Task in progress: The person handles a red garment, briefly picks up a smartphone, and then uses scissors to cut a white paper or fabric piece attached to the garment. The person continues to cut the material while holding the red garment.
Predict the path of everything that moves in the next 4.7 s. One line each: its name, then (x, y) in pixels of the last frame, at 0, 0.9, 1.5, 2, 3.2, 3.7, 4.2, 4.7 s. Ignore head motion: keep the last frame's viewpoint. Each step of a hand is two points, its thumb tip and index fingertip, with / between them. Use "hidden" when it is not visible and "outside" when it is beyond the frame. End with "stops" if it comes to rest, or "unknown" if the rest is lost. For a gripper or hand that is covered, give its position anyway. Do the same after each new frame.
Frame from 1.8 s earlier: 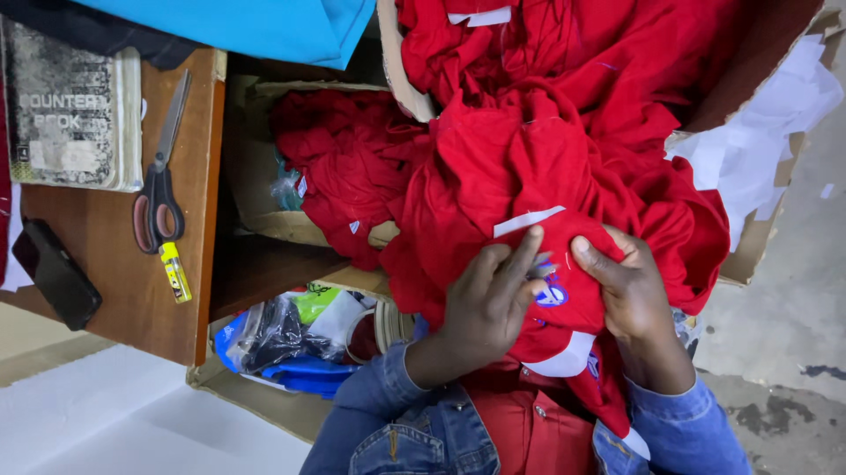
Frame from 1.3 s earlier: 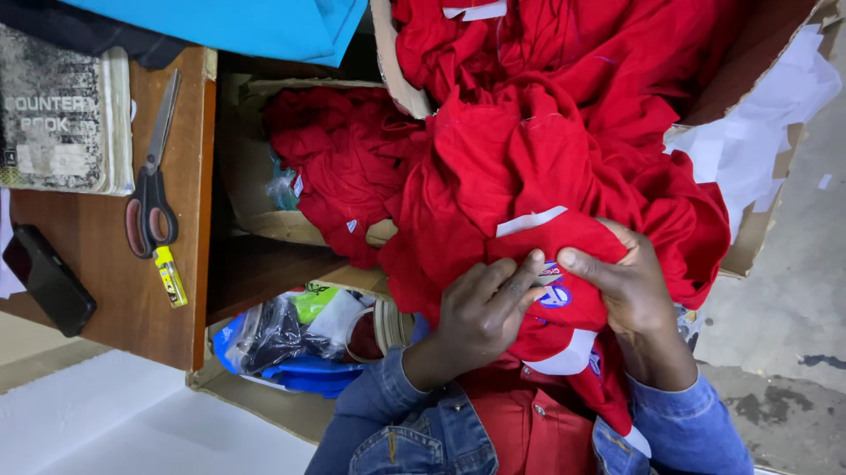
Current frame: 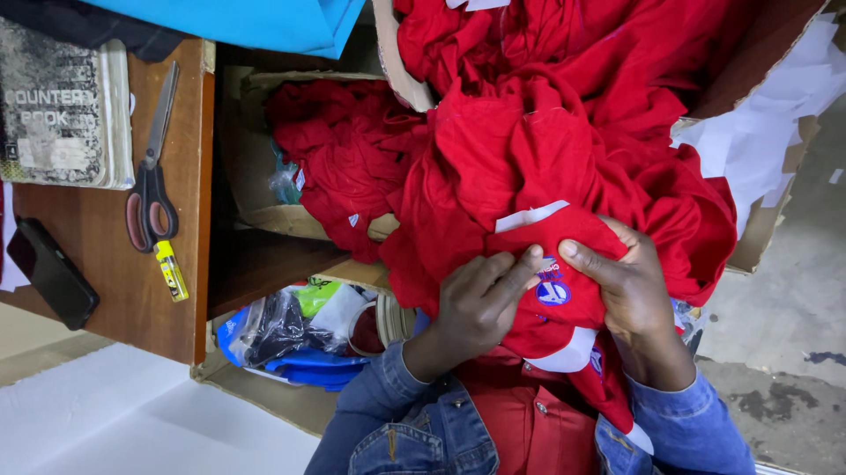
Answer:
red polo shirt with logo: (545, 240) (541, 228) (538, 223) (531, 213) (543, 233) stops
small thread snips: (539, 267) (541, 262) (537, 265) (534, 268) (469, 258) (463, 259) (458, 260) (453, 260)
left hand: (535, 274)/(540, 251) (551, 277)/(529, 241) (543, 319)/(574, 300) (510, 259)/(539, 214) (487, 241)/(497, 244) (434, 243)/(410, 201) (498, 255)/(513, 216) (498, 264)/(487, 232)
right hand: (558, 246)/(565, 230) (568, 241)/(570, 211) (597, 211)/(594, 246) (588, 224)/(569, 214) (580, 266)/(589, 228) (573, 239)/(568, 224) (578, 246)/(578, 236) (661, 275)/(634, 286)

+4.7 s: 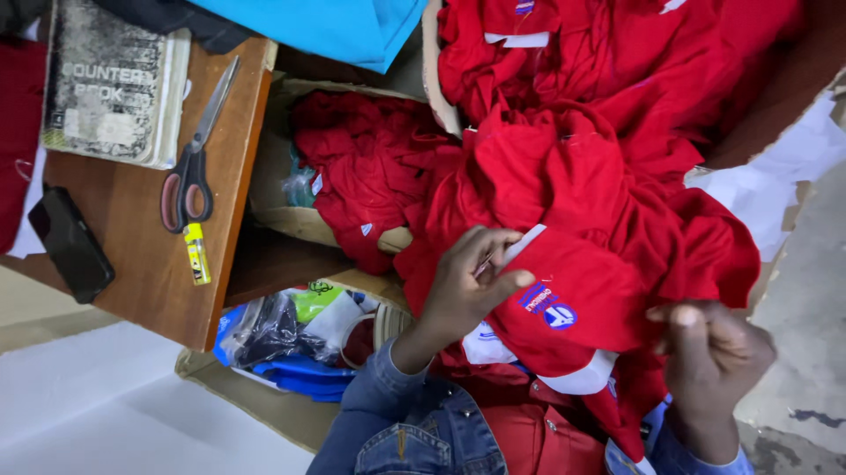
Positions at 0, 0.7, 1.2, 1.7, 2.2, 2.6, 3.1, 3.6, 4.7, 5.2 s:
red polo shirt with logo: (568, 251) (567, 297) (591, 292) (558, 235) stops
smartphone with lit screen: hidden hidden hidden hidden outside outside hidden hidden (245, 74) (239, 75)
small thread snips: (485, 268) (478, 206) (519, 225) (232, 44) hidden hidden hidden hidden (284, 136) (266, 132)
left hand: (530, 275)/(520, 244) (520, 199)/(529, 175) (545, 222)/(522, 230) (252, 33)/(239, 8) unknown
right hand: (686, 301)/(656, 311) (555, 447)/(588, 425) (708, 285)/(695, 276) (485, 267)/(503, 216) (486, 260)/(504, 210) (487, 258)/(505, 208) (486, 259)/(503, 210) (486, 260)/(502, 211) (490, 260)/(506, 212) (493, 260)/(506, 213)

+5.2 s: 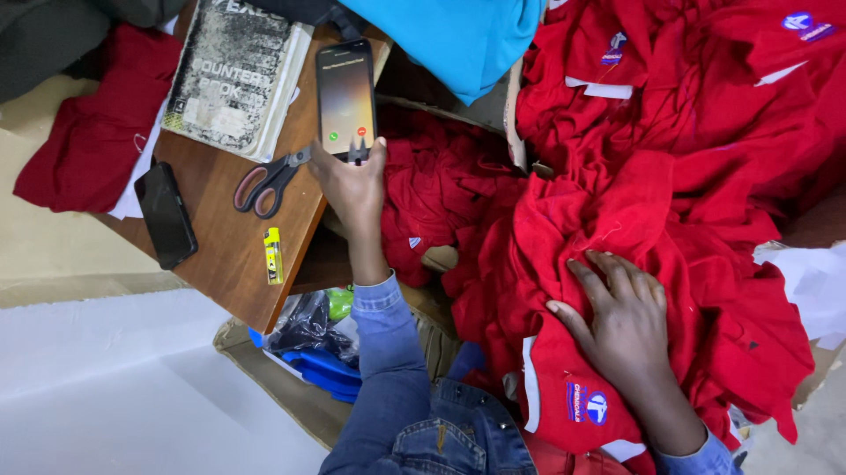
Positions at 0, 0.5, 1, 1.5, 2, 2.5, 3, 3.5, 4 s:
red polo shirt with logo: (753, 86) (753, 86) (753, 86) (753, 86) (753, 86) (753, 86) (753, 86) (778, 94) (740, 122)
smartphone with lit screen: (346, 100) (342, 104) (420, 130) (816, 394) (807, 396) outside (833, 367) (835, 350) (839, 349)
small thread snips: (357, 152) (332, 155) (488, 249) (706, 382) (701, 368) (705, 364) (705, 352) (789, 78) hidden
left hand: (379, 140)/(314, 139) (363, 140)/(307, 134) (434, 201)/(372, 152) (733, 435)/(759, 322) (718, 427)/(753, 322) (747, 426)/(778, 304) (731, 402)/(764, 310) (761, 103)/(794, 100) (727, 69)/(736, 75)
right hand: (553, 305)/(573, 263) (555, 307)/(571, 267) (551, 307)/(568, 267) (562, 340)/(584, 282) (557, 358)/(577, 285) (725, 407)/(669, 277) outside outside/(845, 294) outside

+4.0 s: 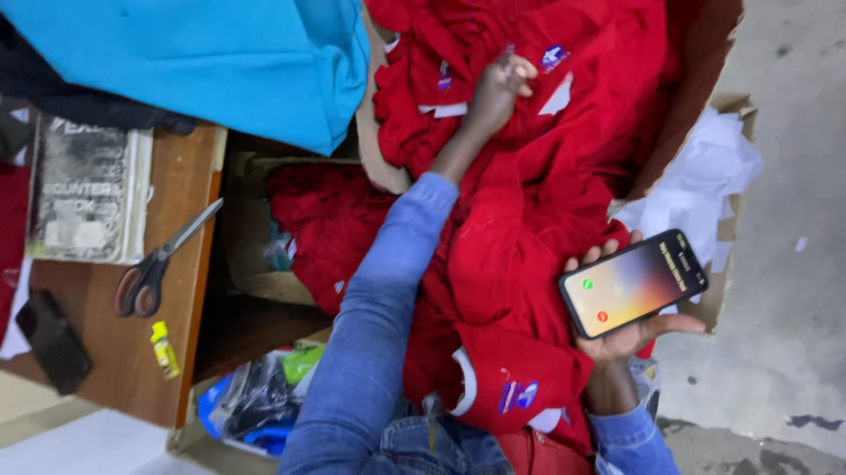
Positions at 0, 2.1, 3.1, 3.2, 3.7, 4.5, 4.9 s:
red polo shirt with logo: (562, 106) (491, 287) (510, 261) (503, 263) (503, 268) (505, 268) (502, 274)
small thread snips: hidden (409, 376) (501, 380) (506, 393) (482, 369) (504, 392) (490, 408)
left hand: (517, 71)/(528, 73) (430, 388)/(442, 355) (512, 381)/(511, 349) (501, 382)/(509, 356) (486, 376)/(483, 338) (495, 392)/(501, 378) (488, 405)/(495, 386)
right hand: (695, 328)/(634, 234) outside/(670, 436) (533, 344)/(531, 314) (530, 348)/(536, 314) (513, 367)/(543, 316) (530, 340)/(538, 322) (531, 355)/(538, 335)

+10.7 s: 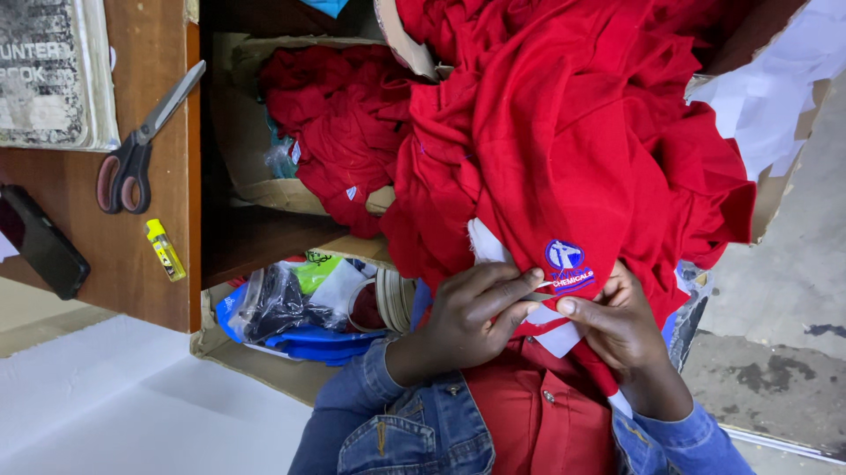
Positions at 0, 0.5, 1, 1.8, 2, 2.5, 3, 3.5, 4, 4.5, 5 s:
left hand: (534, 301)/(543, 273) (533, 298)/(542, 273) (533, 300)/(544, 274) (535, 293)/(542, 272) (539, 292)/(543, 266) (541, 287)/(548, 262) (537, 289)/(544, 266) (534, 284)/(539, 265) (524, 280)/(535, 269) (522, 283)/(531, 276) (518, 276)/(530, 272)

